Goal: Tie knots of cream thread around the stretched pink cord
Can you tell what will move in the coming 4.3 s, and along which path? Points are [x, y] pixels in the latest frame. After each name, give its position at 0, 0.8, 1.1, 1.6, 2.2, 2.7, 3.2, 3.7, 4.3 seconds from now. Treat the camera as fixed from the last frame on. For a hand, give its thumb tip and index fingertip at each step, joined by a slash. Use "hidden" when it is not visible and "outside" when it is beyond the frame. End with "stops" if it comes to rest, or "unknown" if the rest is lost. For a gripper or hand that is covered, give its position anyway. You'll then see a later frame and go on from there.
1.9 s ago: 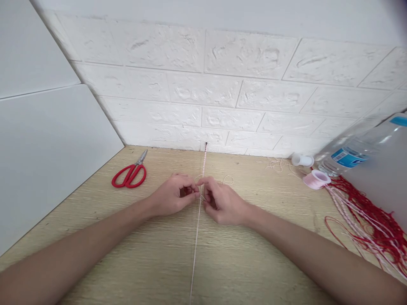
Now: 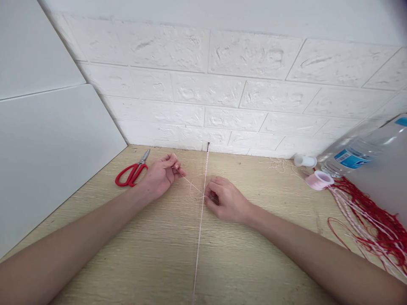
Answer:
thin cream thread: [195, 188] [198, 188] [203, 186] [207, 181] [202, 186] [204, 187] [204, 187] [203, 184] [204, 181]
left hand: [180, 158]/[176, 162] [183, 168]/[184, 163] [189, 174]/[193, 162] [192, 175]/[194, 165] [189, 177]/[185, 178] [191, 186]/[189, 185] [192, 190]/[189, 188] [185, 191]/[182, 191] [187, 184]/[183, 189]
right hand: [211, 199]/[210, 201] [218, 197]/[213, 191] [222, 195]/[220, 191] [217, 198]/[219, 199] [218, 196]/[218, 198] [221, 197]/[216, 192] [219, 199]/[220, 196] [222, 202]/[226, 202] [225, 199]/[228, 202]

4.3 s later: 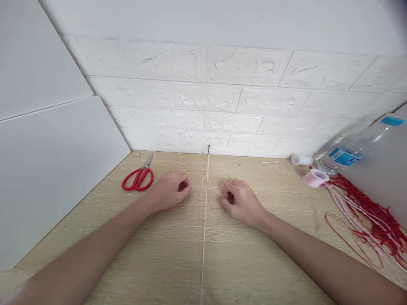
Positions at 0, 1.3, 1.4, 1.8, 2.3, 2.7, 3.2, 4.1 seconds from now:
left hand: [190, 186]/[186, 191] [203, 180]/[208, 173] [204, 181]/[209, 174] [203, 181]/[206, 176] [203, 180]/[202, 185] [203, 180]/[201, 185] stops
right hand: [227, 199]/[230, 202] [212, 182]/[207, 170] [212, 183]/[206, 172] [213, 184]/[207, 168] [213, 183]/[207, 171] [213, 182]/[208, 173] [213, 181]/[208, 175] [214, 181]/[210, 176]

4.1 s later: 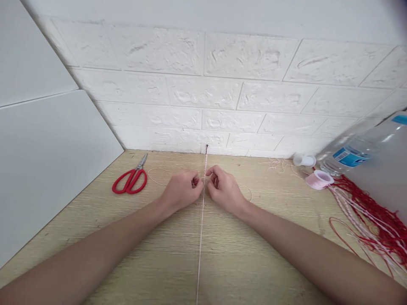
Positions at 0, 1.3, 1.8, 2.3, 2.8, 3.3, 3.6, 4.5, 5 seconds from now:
thin cream thread: [205, 178] [205, 183] [215, 186] [220, 184] [218, 185] [215, 190] [213, 192] [211, 192] [208, 195]
left hand: [201, 181]/[195, 188] [199, 188]/[208, 170] [200, 192]/[205, 188] [197, 197]/[193, 199] [197, 197]/[194, 199] [197, 198]/[195, 199] [198, 198]/[195, 199] [196, 189]/[195, 192] [197, 201]/[202, 196]
right hand: [212, 183]/[208, 177] [209, 191]/[205, 189] [233, 191]/[228, 196] [248, 188]/[245, 196] [246, 185]/[249, 189] [235, 210]/[230, 210] [221, 235]/[214, 234] [219, 240]/[204, 227] [218, 240]/[203, 219]

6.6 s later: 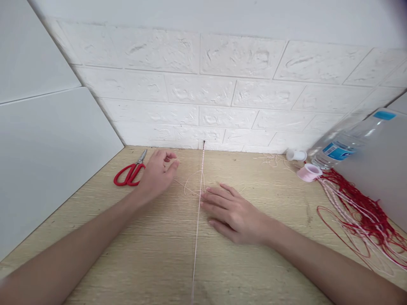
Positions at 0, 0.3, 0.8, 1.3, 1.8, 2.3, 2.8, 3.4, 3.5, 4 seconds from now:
thin cream thread: [194, 186] [200, 182] [200, 181] [200, 179] [201, 179] [204, 174] stops
left hand: [178, 162]/[176, 159] [188, 176]/[189, 172] [186, 178]/[188, 178] [186, 177]/[188, 176] [191, 181]/[189, 185] [182, 173]/[178, 178] [190, 178]/[193, 172] [196, 176]/[198, 171] [196, 177]/[200, 173] [193, 175]/[191, 179]
right hand: [214, 222]/[201, 206] [217, 215]/[206, 201] [217, 212]/[209, 196] [227, 192]/[224, 192] [218, 205]/[208, 190] [231, 185]/[227, 190] [225, 188]/[222, 185] [206, 179]/[207, 179] [206, 180]/[208, 181] [210, 178]/[213, 183]

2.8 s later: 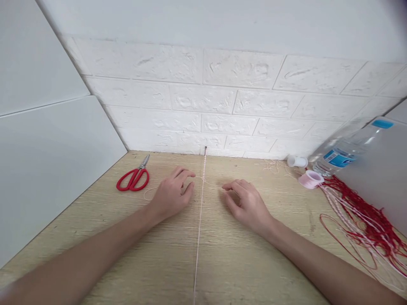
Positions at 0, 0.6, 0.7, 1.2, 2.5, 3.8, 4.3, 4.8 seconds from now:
thin cream thread: [205, 180] [203, 178] [202, 178] [203, 179] [202, 185] [206, 191] [218, 191] [236, 190]
left hand: [192, 183]/[195, 178] [198, 182]/[200, 177] [198, 182]/[201, 178] [195, 180]/[193, 185] [202, 195]/[191, 202] [197, 191]/[206, 180] [197, 191]/[203, 180] [200, 194]/[205, 182]
right hand: [227, 195]/[224, 191] [208, 185]/[209, 185] [208, 185]/[210, 187] [211, 184]/[215, 189] [207, 182]/[218, 195] [215, 193]/[210, 198] [245, 192]/[240, 200] [257, 195]/[266, 196]

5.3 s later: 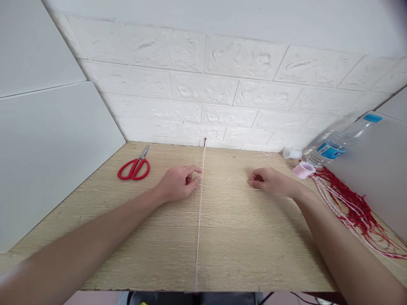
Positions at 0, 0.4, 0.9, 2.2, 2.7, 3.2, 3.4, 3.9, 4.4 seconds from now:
thin cream thread: [226, 178] [230, 175] [214, 174] [203, 182] [203, 183] [202, 182] [199, 178] [195, 181] [197, 177]
left hand: [199, 179]/[201, 174] [197, 176]/[200, 168] [196, 176]/[201, 165] [198, 182]/[199, 182] [199, 189]/[203, 187] [200, 181]/[197, 183] [196, 172]/[193, 173] [185, 154]/[180, 160] [188, 159]/[184, 161]
right hand: [252, 182]/[254, 186] [257, 158]/[257, 157] [231, 165]/[227, 158] [213, 197]/[207, 184] [209, 191]/[207, 191] [209, 192]/[207, 193] [209, 192]/[207, 193] [211, 193]/[206, 191] [211, 189]/[204, 183]

